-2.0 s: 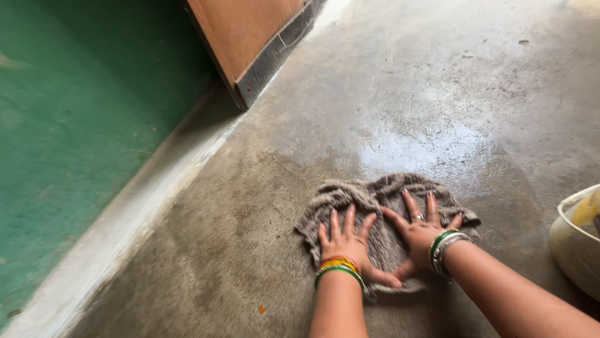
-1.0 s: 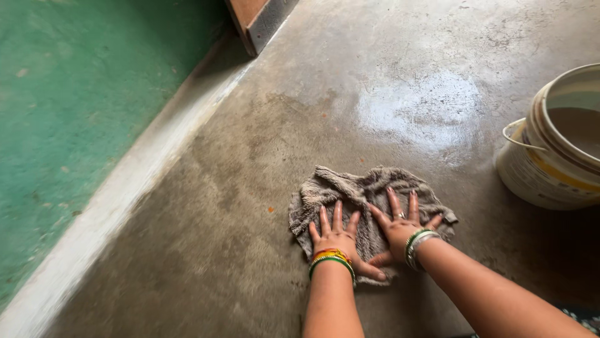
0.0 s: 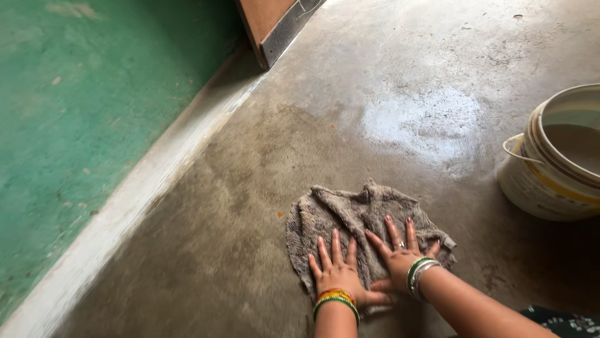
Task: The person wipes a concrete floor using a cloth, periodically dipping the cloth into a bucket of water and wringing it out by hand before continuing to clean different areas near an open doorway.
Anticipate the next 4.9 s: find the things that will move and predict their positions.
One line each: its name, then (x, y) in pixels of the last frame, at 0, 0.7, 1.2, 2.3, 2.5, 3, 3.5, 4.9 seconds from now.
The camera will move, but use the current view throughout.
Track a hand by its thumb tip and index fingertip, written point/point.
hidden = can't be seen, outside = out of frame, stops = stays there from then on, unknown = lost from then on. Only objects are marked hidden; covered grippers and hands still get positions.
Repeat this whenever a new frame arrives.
grey-brown cleaning cloth: (366, 237) (343, 199) (347, 195) (385, 182) (381, 188) (373, 257) (350, 215) (349, 232)
left hand: (389, 306)/(347, 238) (357, 252)/(331, 194) (365, 249)/(333, 192) (400, 232)/(376, 173) (400, 239)/(371, 183) (397, 333)/(364, 256) (361, 270)/(337, 208) (365, 295)/(335, 230)
right hand: (372, 292)/(368, 231) (344, 243)/(338, 182) (353, 239)/(351, 184) (384, 221)/(390, 165) (381, 229)/(388, 176) (380, 317)/(376, 247) (349, 258)/(348, 198) (353, 283)/(345, 218)

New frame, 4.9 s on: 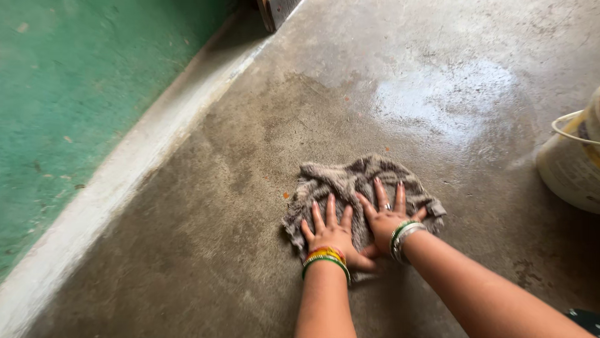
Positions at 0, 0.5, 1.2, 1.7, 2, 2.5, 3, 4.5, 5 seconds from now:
grey-brown cleaning cloth: (361, 208) (345, 175) (350, 232) (333, 190) (327, 166) (348, 214) (356, 222) (318, 240) (294, 173)
left hand: (374, 275)/(345, 205) (358, 229)/(329, 170) (376, 306)/(336, 232) (349, 247)/(318, 184) (345, 221)/(315, 162) (369, 281)/(325, 211) (376, 286)/(330, 207) (324, 275)/(280, 218) (295, 197)/(263, 152)
right hand: (361, 261)/(357, 193) (344, 219)/(341, 159) (356, 294)/(354, 219) (333, 236)/(332, 173) (327, 212)/(326, 153) (351, 265)/(361, 198) (351, 258)/(368, 203) (321, 276)/(327, 210) (291, 198)/(303, 149)

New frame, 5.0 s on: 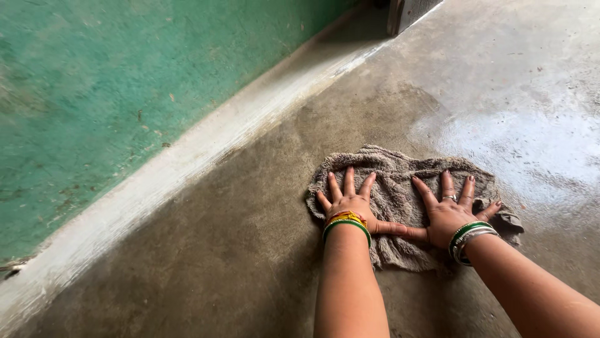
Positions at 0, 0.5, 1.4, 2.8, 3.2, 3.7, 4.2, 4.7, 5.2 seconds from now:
grey-brown cleaning cloth: (403, 205) (428, 263) (429, 213) (580, 239) (575, 271) outside outside outside outside
left hand: (405, 236)/(370, 171) (434, 293)/(388, 243) (429, 218)/(392, 184) (590, 255)/(587, 241) (574, 303)/(572, 273) outside outside outside outside
right hand: (393, 232)/(415, 179) (426, 291)/(446, 247) (425, 220)/(441, 191) outside/(591, 221) (587, 333)/(597, 266) outside outside outside outside

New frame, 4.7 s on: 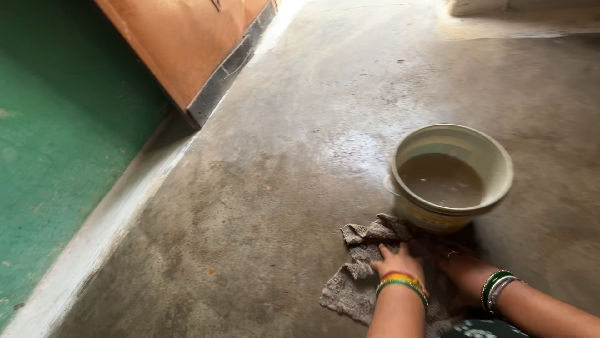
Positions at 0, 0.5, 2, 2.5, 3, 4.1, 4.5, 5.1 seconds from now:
grey-brown cleaning cloth: (382, 263) (389, 258) (283, 270) (356, 249) (473, 256) (445, 224) (432, 204) (456, 227)
white plastic bucket with yellow label: (448, 178) (435, 172) (162, 255) (151, 252) (151, 252) hidden hidden hidden
left hand: (425, 292)/(418, 263) (474, 215)/(490, 176) (191, 282)/(188, 234) (363, 275)/(369, 256) (471, 286)/(474, 269) (423, 247)/(418, 220) (410, 207)/(385, 199) (451, 231)/(453, 225)
right hand: (455, 309)/(435, 257) (454, 259)/(455, 239) (286, 294)/(280, 248) (400, 271)/(387, 216) (517, 282)/(512, 250) (469, 271)/(465, 214) (452, 233)/(448, 203) (485, 262)/(489, 238)

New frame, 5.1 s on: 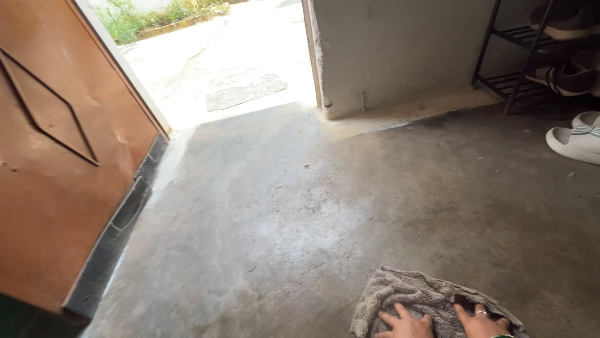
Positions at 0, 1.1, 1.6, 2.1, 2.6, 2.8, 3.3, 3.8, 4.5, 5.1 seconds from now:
grey-brown cleaning cloth: (427, 302) (418, 249) (408, 267) (375, 213) (375, 277) (373, 292) (342, 244) (334, 248) (323, 276) (293, 236)
left hand: (432, 319)/(428, 308) (413, 274)/(411, 253) (395, 279)/(398, 269) (369, 235)/(368, 207) (363, 295)/(367, 280) (364, 313)/(365, 299) (338, 275)/(335, 245) (323, 256)/(326, 248) (313, 285)/(315, 278) (298, 259)/(290, 235)
right hand: (464, 327)/(453, 298) (431, 293)/(423, 246) (419, 311)/(409, 260) (384, 238)/(374, 202) (393, 322)/(377, 274) outside/(373, 289) (355, 273)/(341, 234) (346, 280)/(336, 246) (341, 309)/(324, 268) (317, 261)/(302, 229)

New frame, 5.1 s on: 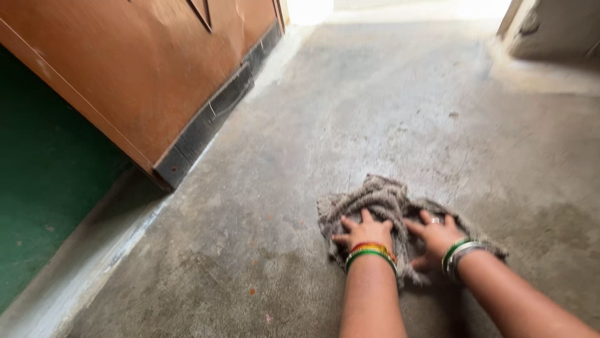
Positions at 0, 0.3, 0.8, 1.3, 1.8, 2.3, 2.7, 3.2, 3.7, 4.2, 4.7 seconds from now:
grey-brown cleaning cloth: (394, 225) (425, 277) (487, 300) (479, 214) (550, 331) (596, 330) (562, 238) outside outside outside outside
left hand: (395, 259)/(390, 223) (434, 309)/(424, 286) (494, 305)/(487, 300) (476, 220)/(477, 209) outside (586, 330)/(577, 322) (554, 241)/(559, 233) outside outside outside outside
right hand: (417, 269)/(406, 219) outside/(440, 278) outside/(502, 285) (490, 254)/(485, 201) outside outside/(597, 312) (567, 283)/(566, 224) outside outside outside outside

